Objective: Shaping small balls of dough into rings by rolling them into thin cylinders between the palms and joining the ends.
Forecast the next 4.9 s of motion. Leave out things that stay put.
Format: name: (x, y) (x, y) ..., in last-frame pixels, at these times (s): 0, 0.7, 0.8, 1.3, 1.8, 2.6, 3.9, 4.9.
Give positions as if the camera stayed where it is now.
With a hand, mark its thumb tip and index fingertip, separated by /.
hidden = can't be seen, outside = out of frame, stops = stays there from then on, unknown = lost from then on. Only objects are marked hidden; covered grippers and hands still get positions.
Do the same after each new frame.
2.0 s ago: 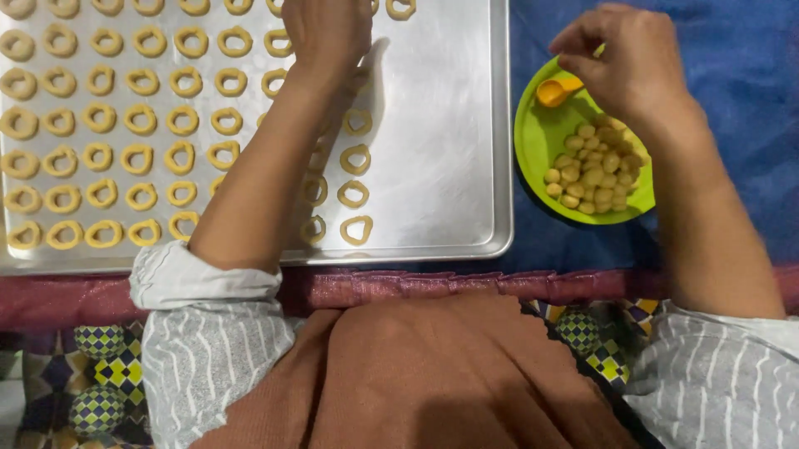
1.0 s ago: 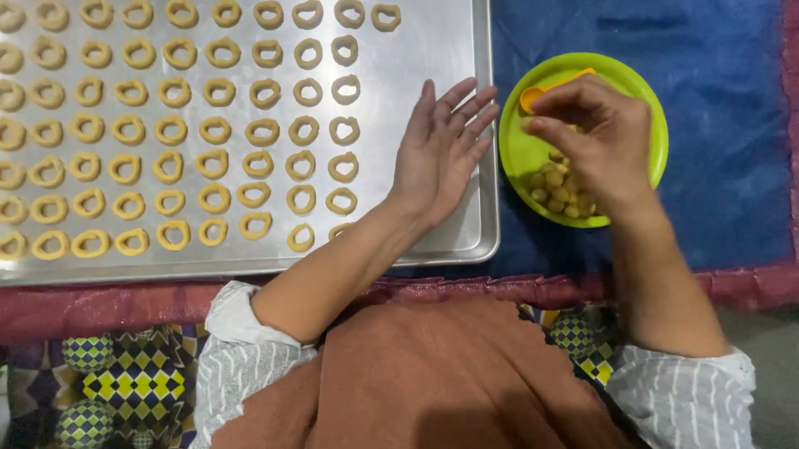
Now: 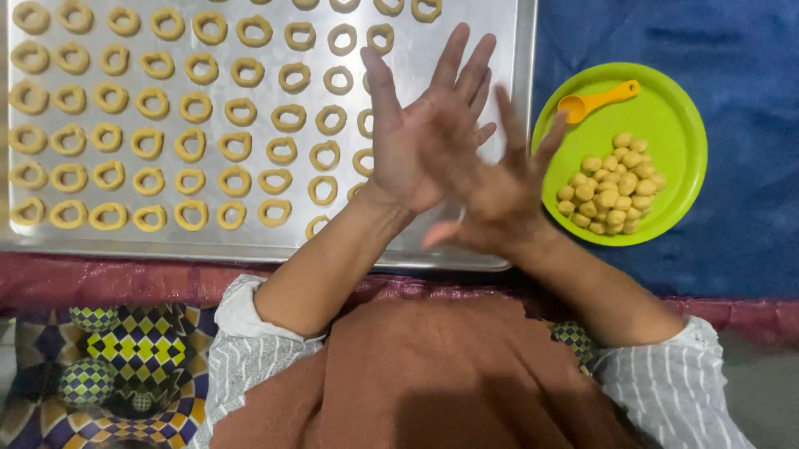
small yellow dough piece: hidden hidden hidden hidden hidden (431, 124) (455, 125) (474, 57)
left hand: (365, 72)/(470, 27) (371, 71)/(481, 39) (370, 66)/(483, 38) (367, 66)/(489, 32) (368, 63)/(483, 39) (372, 69)/(497, 44) (381, 61)/(505, 37) (462, 39)/(481, 37)
right hand: (420, 242)/(416, 134) (401, 263)/(397, 169) (416, 218)/(430, 101) (420, 222)/(423, 114) (421, 246)/(410, 148) (423, 237)/(418, 135) (442, 212)/(444, 90) (476, 112)/(474, 84)

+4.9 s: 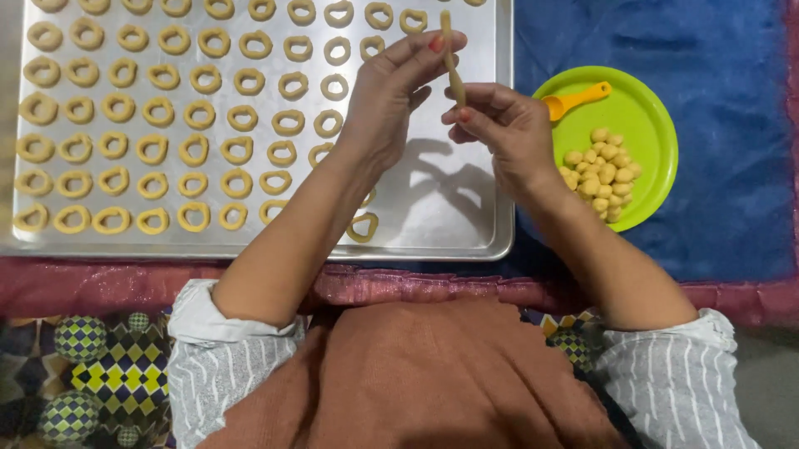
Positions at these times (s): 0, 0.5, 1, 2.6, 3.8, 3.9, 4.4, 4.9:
small yellow dough piece: (452, 65) (449, 73) (440, 50) hidden (450, 24) stops
small yellow dough piece: hidden hidden hidden hidden (432, 124) (437, 128) (451, 125) hidden
left hand: (439, 49)/(458, 47) (432, 69)/(434, 49) (421, 46)/(426, 34) outside (358, 73)/(434, 19) (357, 75)/(434, 17) (364, 77)/(468, 36) (374, 78)/(473, 43)
right hand: (457, 117)/(455, 92) (473, 64)/(468, 49) (464, 32)/(453, 19) (549, 22)/(560, 13) (427, 223)/(437, 111) (422, 230)/(426, 118) (426, 199)/(445, 97) (423, 229)/(436, 120)

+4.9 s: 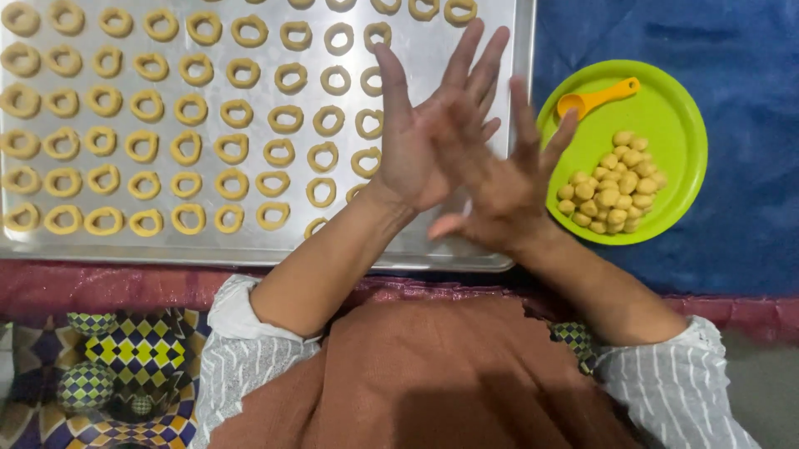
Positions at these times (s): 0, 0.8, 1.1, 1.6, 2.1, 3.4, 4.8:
small yellow dough piece: hidden hidden hidden (462, 118) (450, 118) (453, 147) (509, 80)
left hand: (378, 66)/(485, 29) (379, 59)/(509, 36) (371, 60)/(488, 34) (371, 58)/(493, 29) (373, 53)/(499, 33) (379, 56)/(504, 40) (498, 98)/(516, 101)
right hand: (426, 227)/(442, 112) (443, 230)/(441, 116) (424, 243)/(425, 134) (432, 216)/(443, 98) (441, 214)/(448, 89) (435, 225)/(437, 100) (515, 93)/(501, 73)

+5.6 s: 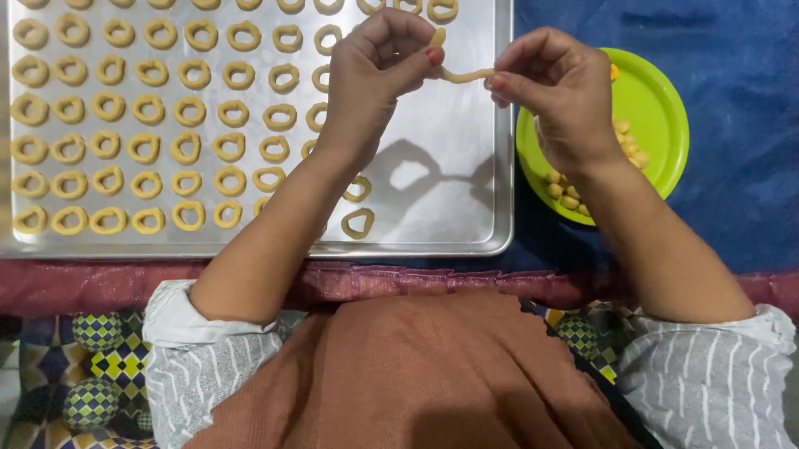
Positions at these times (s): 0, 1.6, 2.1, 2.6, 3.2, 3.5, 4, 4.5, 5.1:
small yellow dough piece: (454, 75) outside outside outside (488, 18) (491, 41) stops
small yellow dough piece: hidden hidden hidden hidden hidden (442, 145) (415, 170) stops
left hand: (442, 58)/(435, 40) outside outside (451, 5)/outside (490, 121)/(507, 110) (390, 85)/(465, 48) (352, 104)/(445, 41) (351, 105)/(444, 50) (352, 105)/(444, 53)

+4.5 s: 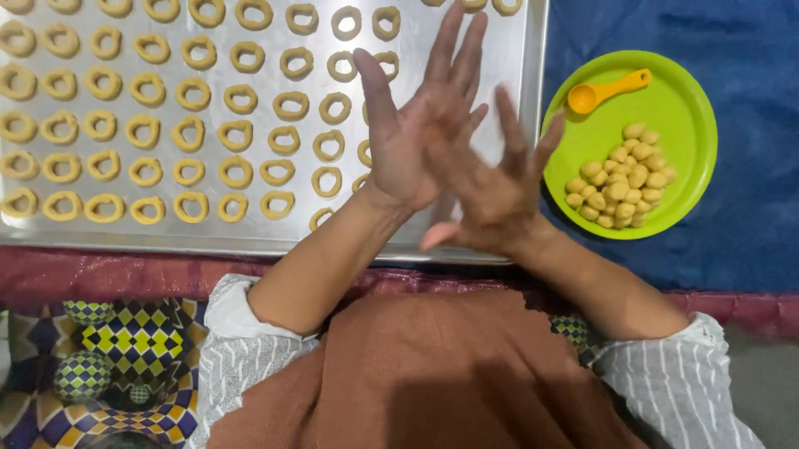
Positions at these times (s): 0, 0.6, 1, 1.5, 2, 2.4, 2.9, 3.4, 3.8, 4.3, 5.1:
small yellow dough piece: (415, 148) (412, 148) (433, 130) (448, 129) (446, 124) (445, 120) (425, 127) (449, 134) (442, 135) (446, 136) (452, 140)
left hand: (351, 74)/(456, 15) (352, 74)/(456, 18) (367, 68)/(488, 30) (360, 65)/(475, 25) (356, 57)/(471, 27) (364, 57)/(478, 28) (369, 49)/(486, 29) (366, 47)/(495, 23) (366, 55)/(482, 31) (369, 52)/(484, 34) (377, 53)/(497, 33)
right hand: (415, 247)/(421, 135) (413, 247)/(408, 142) (439, 238)/(431, 121) (424, 224)/(424, 111) (420, 253)/(401, 150) (428, 213)/(433, 95) (434, 236)/(423, 121) (446, 201)/(454, 70) (424, 224)/(419, 110) (415, 252)/(403, 139) (434, 219)/(434, 94)

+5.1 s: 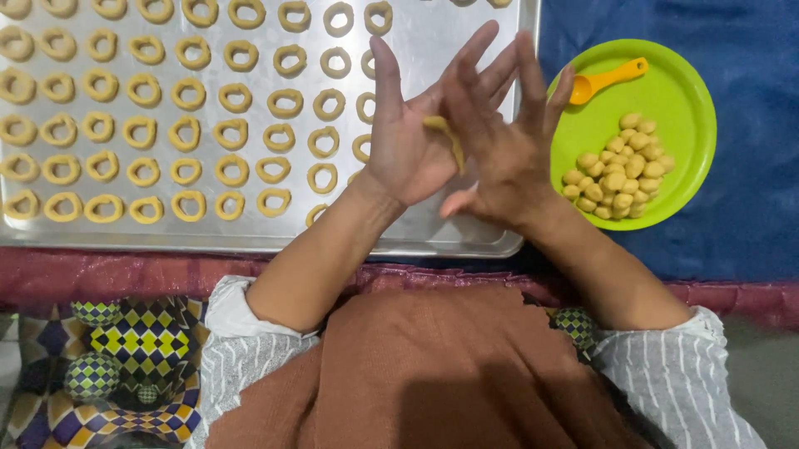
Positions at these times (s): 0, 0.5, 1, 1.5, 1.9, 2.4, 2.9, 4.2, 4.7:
small yellow dough piece: (449, 137) (465, 146) (476, 106) (461, 77) (466, 89) (459, 67) outside (432, 6) (432, 6)
left hand: (373, 51)/(492, 29) (420, 57)/(514, 45) (463, 66)/(500, 71) (459, 63)/(471, 60) (439, 67)/(435, 49) (450, 54)/(450, 41) outside outside (522, 84)/(534, 53)
right hand: (432, 217)/(431, 92) (457, 114)/(457, 104) (479, 91)/(486, 82) (454, 127)/(460, 97) (510, 91)/(512, 67) (474, 47)/(480, 28) outside outside (612, 156)/(613, 147)

